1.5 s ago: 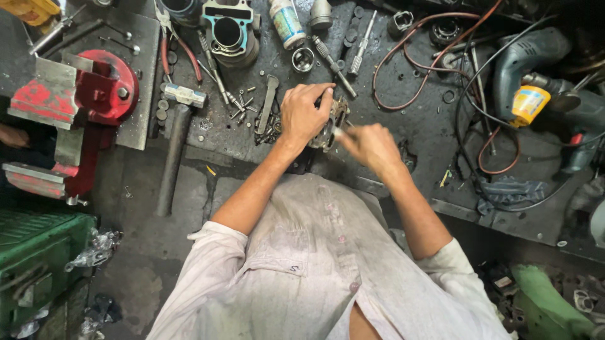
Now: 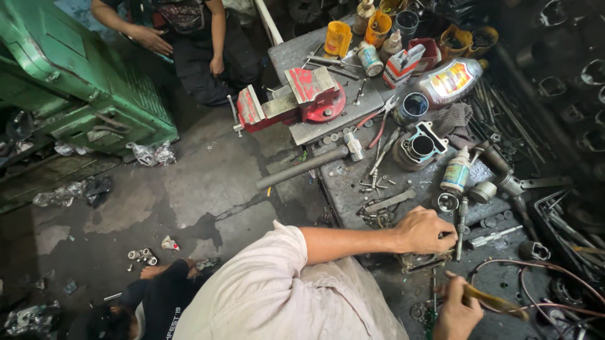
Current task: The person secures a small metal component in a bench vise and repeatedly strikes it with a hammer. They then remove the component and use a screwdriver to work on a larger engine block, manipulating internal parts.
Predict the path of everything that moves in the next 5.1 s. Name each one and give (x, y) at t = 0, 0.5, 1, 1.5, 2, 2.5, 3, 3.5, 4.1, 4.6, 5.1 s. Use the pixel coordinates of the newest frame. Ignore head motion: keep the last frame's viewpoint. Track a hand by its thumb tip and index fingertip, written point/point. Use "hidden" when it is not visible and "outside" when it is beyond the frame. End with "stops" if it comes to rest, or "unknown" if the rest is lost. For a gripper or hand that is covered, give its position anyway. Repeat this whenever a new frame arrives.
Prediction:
yellow utility knife: (484, 297) (450, 303) (461, 306) (459, 306) (460, 306) (459, 307) (461, 305) (458, 307) (455, 309) (460, 310) (444, 313)
right hand: (458, 277)/(448, 275) (430, 278)/(432, 279) (442, 284)/(446, 288) (437, 282)/(439, 287) (443, 282)/(443, 285) (445, 285)/(448, 288) (439, 282)/(441, 286) (436, 284)/(437, 286) (432, 285)/(435, 287) (439, 283)/(440, 287) (421, 287)/(423, 291)

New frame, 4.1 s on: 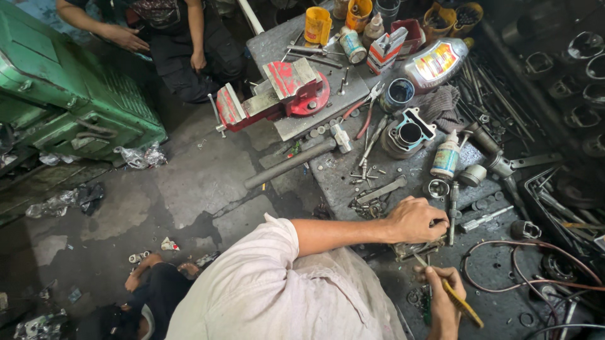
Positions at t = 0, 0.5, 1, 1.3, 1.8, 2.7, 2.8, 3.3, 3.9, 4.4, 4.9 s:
yellow utility knife: (451, 291) (455, 292) (440, 296) (438, 295) (445, 297) (443, 294) (448, 292) (444, 295) (445, 295) (448, 289) (454, 299)
right hand: (428, 269)/(430, 271) (434, 267)/(435, 270) (416, 273)/(418, 276) (417, 270)/(419, 275) (429, 271)/(433, 274) (418, 269)/(423, 273) (431, 268)/(433, 272) (423, 268)/(425, 271) (424, 268)/(429, 273) (425, 264)/(427, 272) (429, 270)/(433, 276)

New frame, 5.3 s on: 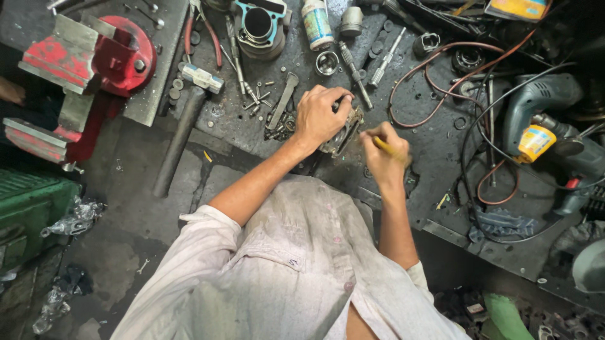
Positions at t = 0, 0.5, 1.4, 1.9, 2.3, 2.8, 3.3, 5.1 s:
yellow utility knife: (384, 146) (388, 145) (394, 130) (389, 138) (393, 128) (397, 120) (396, 130) (419, 110)
left hand: (348, 100)/(348, 97) (351, 95)/(349, 91) (350, 90)/(349, 83) (349, 91)/(349, 84) (351, 89)/(350, 81) (351, 87)/(352, 81) (353, 90)/(354, 84) (366, 92)/(365, 87)
right hand: (367, 134)/(372, 137) (360, 139)/(364, 140) (366, 127)/(369, 127) (364, 128)/(367, 128) (370, 125)/(373, 122) (375, 122)/(373, 116) (373, 128)/(377, 125) (429, 96)/(430, 83)

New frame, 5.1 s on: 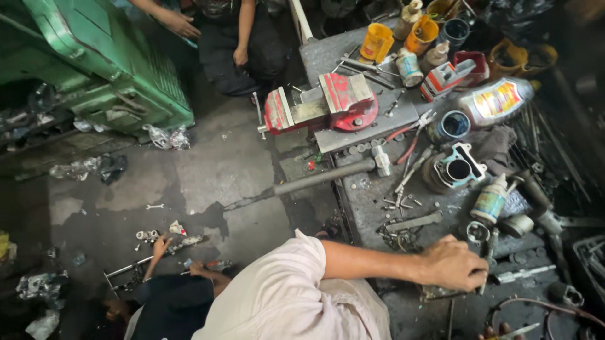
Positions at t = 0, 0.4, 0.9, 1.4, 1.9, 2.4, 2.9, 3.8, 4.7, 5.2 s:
yellow utility knife: (506, 335) outside (455, 322) (442, 310) (437, 305) (450, 327) (452, 318) (441, 312) stops
left hand: (482, 279)/(481, 273) (457, 278)/(459, 274) outside (363, 307)/(362, 295) (362, 290)/(362, 274) (442, 262)/(449, 257) (476, 274)/(488, 275) (467, 276)/(474, 280) stops
right hand: (526, 335)/(534, 325) (488, 332)/(491, 320) (475, 315)/(475, 301) (458, 301)/(458, 284) (447, 293)/(452, 277) (464, 318)/(467, 312) (445, 312)/(456, 309) (438, 302)/(443, 301) stops

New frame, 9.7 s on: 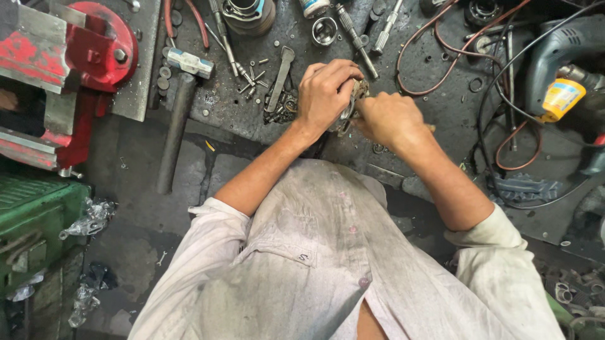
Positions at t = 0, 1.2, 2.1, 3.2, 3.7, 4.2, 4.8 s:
yellow utility knife: (359, 118) (370, 118) (366, 123) (369, 114) (371, 123) (369, 122) (370, 117)
right hand: (357, 121)/(369, 111) (358, 117)/(375, 119) (356, 124)/(371, 125) (359, 114)/(374, 118) (358, 119)/(373, 121) (355, 120)/(370, 121) (356, 115)/(375, 117)

